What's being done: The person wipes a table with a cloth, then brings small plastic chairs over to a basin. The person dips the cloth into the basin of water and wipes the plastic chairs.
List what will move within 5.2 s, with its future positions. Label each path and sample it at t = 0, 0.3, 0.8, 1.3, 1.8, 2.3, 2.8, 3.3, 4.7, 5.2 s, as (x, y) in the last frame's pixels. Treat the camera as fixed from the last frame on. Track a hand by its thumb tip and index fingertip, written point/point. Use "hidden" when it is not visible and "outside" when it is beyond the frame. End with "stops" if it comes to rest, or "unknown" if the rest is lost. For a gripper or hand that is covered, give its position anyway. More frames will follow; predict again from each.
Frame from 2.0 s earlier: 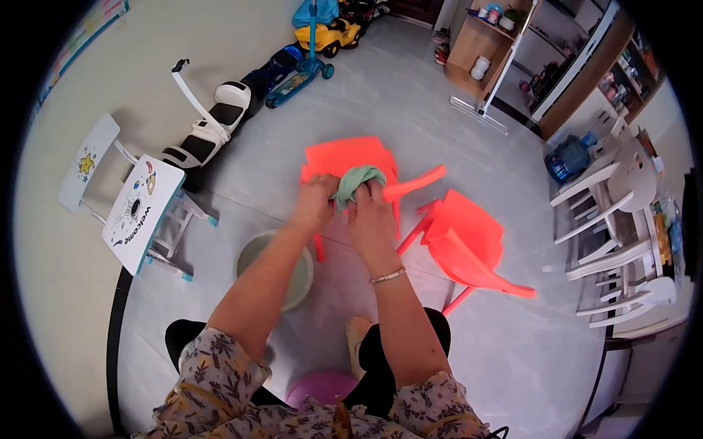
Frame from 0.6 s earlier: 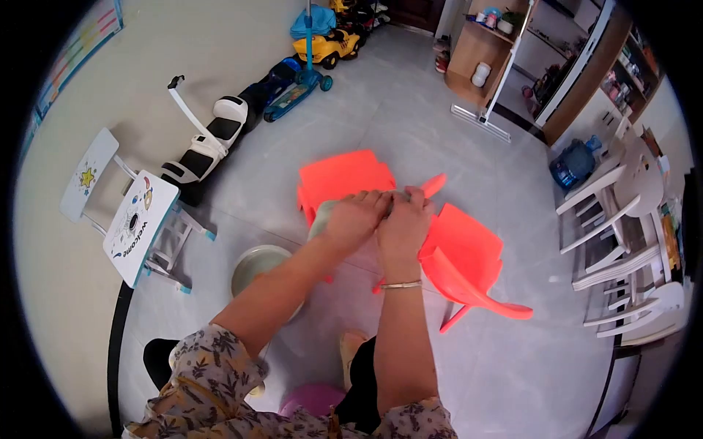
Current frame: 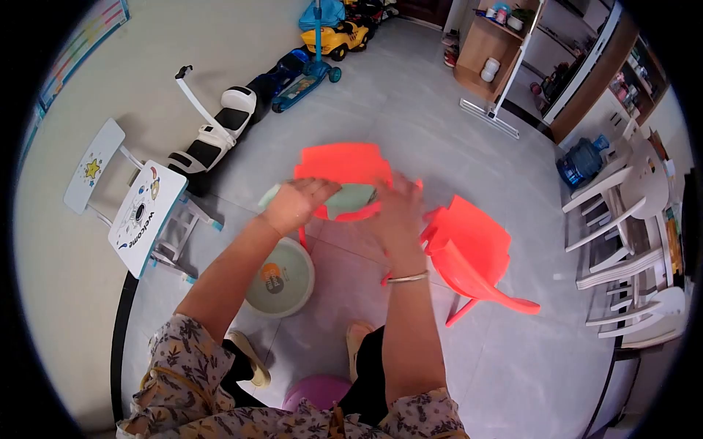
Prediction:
red plastic chair: (345, 176) (347, 174) (347, 176) (340, 178) (343, 192) (332, 212) (339, 249) (347, 246) (339, 232) (341, 234)
light green cloth: (343, 199) (323, 198) (365, 197) (336, 200) (314, 196) (320, 243) (317, 295) (337, 275) (387, 223) (315, 184)
left hand: (318, 201)/(338, 187) (355, 205)/(362, 191) (352, 207)/(361, 191) (326, 204)/(333, 190) (291, 200)/(305, 186) (295, 246)/(307, 231) (315, 301)/(307, 281) (334, 279)/(335, 261) (382, 243)/(402, 232) (307, 205)/(318, 177)
right hand: (387, 208)/(387, 177) (404, 209)/(408, 179) (408, 210)/(410, 177) (367, 209)/(359, 185) (364, 206)/(356, 191) (367, 252)/(359, 244) (357, 307)/(352, 296) (345, 326)/(333, 296) (325, 327)/(320, 299) (326, 313)/(322, 283)

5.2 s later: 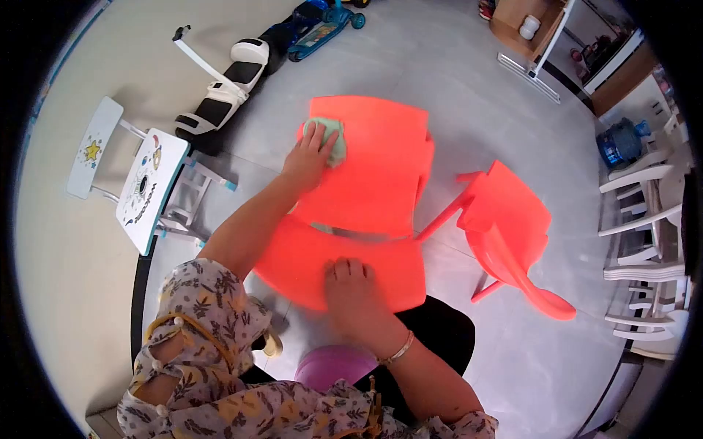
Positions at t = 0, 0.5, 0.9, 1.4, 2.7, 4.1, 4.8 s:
red plastic chair: (360, 203) (357, 205) (356, 208) (351, 220) (327, 219) (324, 213) (316, 214)
light green cloth: (331, 140) (335, 228) (348, 239) (309, 262) (368, 275) (395, 141) (361, 147)
left hand: (322, 165)/(335, 132) (315, 226)/(318, 221) (327, 249)/(346, 235) (312, 303)/(300, 232) (308, 294)/(299, 255) (307, 301)/(320, 281) (309, 305)/(321, 285)
right hand: (338, 301)/(335, 265) (334, 308)/(336, 270) (314, 287)/(329, 254) (318, 262)/(334, 260) (381, 278)/(385, 265) (401, 158)/(396, 146) (367, 143)/(362, 127)

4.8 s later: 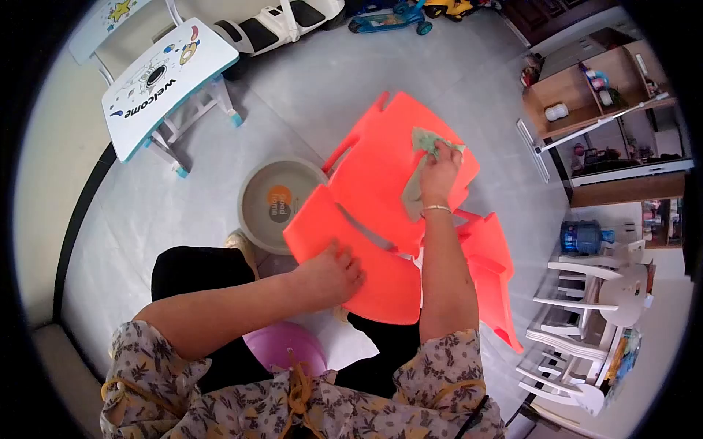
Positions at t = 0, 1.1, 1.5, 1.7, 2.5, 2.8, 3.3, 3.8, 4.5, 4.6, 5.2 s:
red plastic chair: (376, 203) (396, 181) (380, 195) (385, 196) (386, 202) (389, 204) (400, 203) (398, 203) (388, 200) (395, 201) (483, 134)
light green cloth: (424, 159) (348, 153) (437, 149) (459, 181) (392, 253) (390, 288) (356, 280) (431, 249) (431, 228) (445, 226) (515, 213)
left hand: (336, 289)/(354, 273) (342, 290)/(356, 273) (341, 286)/(361, 267) (344, 283)/(364, 266) (325, 276)/(346, 259) (324, 272)/(347, 258) (331, 269)/(383, 231) (326, 268)/(364, 242) (320, 282)/(351, 266) (316, 284)/(352, 268) (408, 198)/(413, 119)
right hand: (431, 158)/(435, 143) (355, 141)/(348, 127) (457, 146)/(460, 133) (464, 196)/(471, 180) (405, 268)/(405, 258) (403, 302)/(396, 296) (347, 296)/(356, 278) (466, 221)/(464, 216) (474, 181)/(464, 177) (491, 176)/(481, 172) (503, 185)/(522, 188)

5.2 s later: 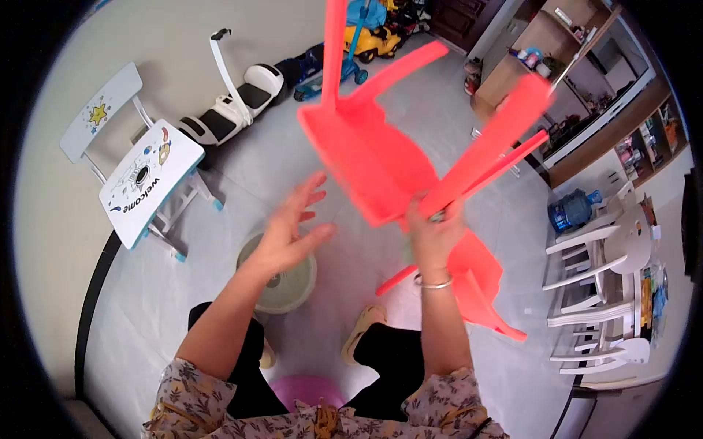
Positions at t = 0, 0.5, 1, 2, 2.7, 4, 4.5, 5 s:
red plastic chair: (384, 165) (351, 219) (343, 236) (357, 237) (362, 234) (363, 243) (367, 244) (340, 222)
light green cloth: (435, 215) (376, 251) (387, 274) (366, 252) (360, 261) (356, 280) (341, 291) (345, 232)
left hand: (332, 232)/(321, 176) (366, 224)/(362, 186) (357, 241)/(365, 212) (351, 210)/(364, 201) (344, 214)/(359, 213) (366, 252)/(361, 248) (359, 250)/(349, 244) (364, 277)/(357, 268)
right hand: (415, 197)/(433, 193) (358, 246)/(376, 241) (396, 237)/(412, 224) (351, 256)/(366, 239) (348, 274)/(365, 253) (360, 278)/(368, 271) (355, 278)/(358, 266) (343, 221)/(345, 218)

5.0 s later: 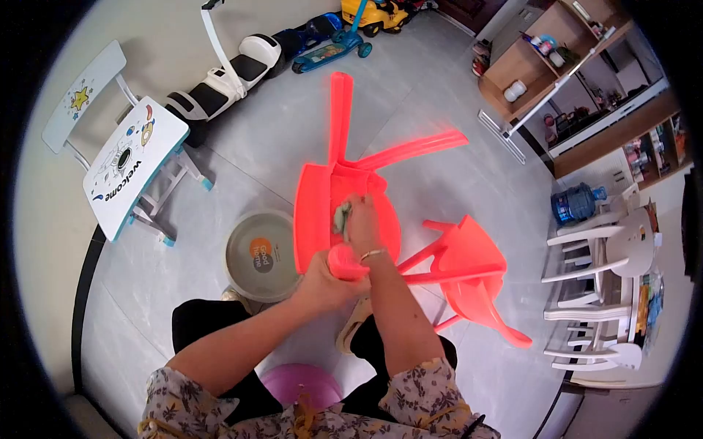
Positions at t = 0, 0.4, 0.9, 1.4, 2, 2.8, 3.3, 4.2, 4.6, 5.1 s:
red plastic chair: (341, 214) (318, 215) (314, 207) (311, 204) (328, 203) (343, 219) (353, 229) (360, 201) (410, 184) (444, 184)
light green cloth: (344, 218) (342, 216) (303, 239) (316, 134) (348, 162) (355, 182) (358, 257) (391, 226) (441, 219) (393, 207)
left hand: (367, 281)/(359, 270) (367, 284)/(357, 272) (367, 285)/(356, 272) (369, 277)/(350, 270) (363, 286)/(346, 275) (362, 261)/(364, 243) (319, 204)/(303, 194) (231, 189)/(203, 198) (206, 174)/(192, 179) (265, 173)/(266, 182)
right hand: (342, 206)/(345, 203) (342, 201)/(345, 188) (311, 253)/(305, 247) (326, 129)/(333, 119) (368, 157)/(367, 146) (376, 169)/(372, 166) (369, 234)/(378, 228) (407, 223)/(402, 216) (476, 208)/(464, 178) (420, 180)/(411, 170)

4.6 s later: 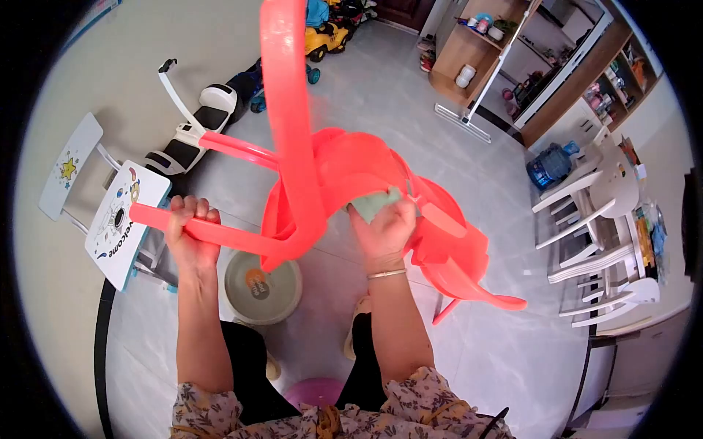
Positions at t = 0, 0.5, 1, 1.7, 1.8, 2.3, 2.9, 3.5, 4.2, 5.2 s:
red plastic chair: (335, 181) (372, 175) (361, 181) (356, 159) (322, 126) (189, 122) (262, 134) (316, 153) (321, 181) (357, 297)
light green cloth: (373, 203) (335, 204) (335, 224) (335, 254) (335, 258) (332, 279) (232, 233) (297, 263) (323, 292) (392, 363)
left hand: (190, 208)/(181, 214) (234, 202)/(239, 211) (274, 203)/(304, 210) (278, 209)/(294, 204) (269, 205)/(285, 197) (185, 208)/(201, 194) (204, 230)/(210, 216) (232, 225)/(242, 209) (224, 220)/(234, 202) (266, 252)/(270, 239)
right hand: (402, 186)/(383, 165) (350, 177)/(343, 172) (290, 234)/(299, 213) (296, 255)/(305, 219) (309, 259)/(316, 231) (345, 251)/(355, 242) (242, 196)/(229, 167) (340, 261)/(283, 208) (345, 292)/(329, 263) (402, 354)/(404, 341)

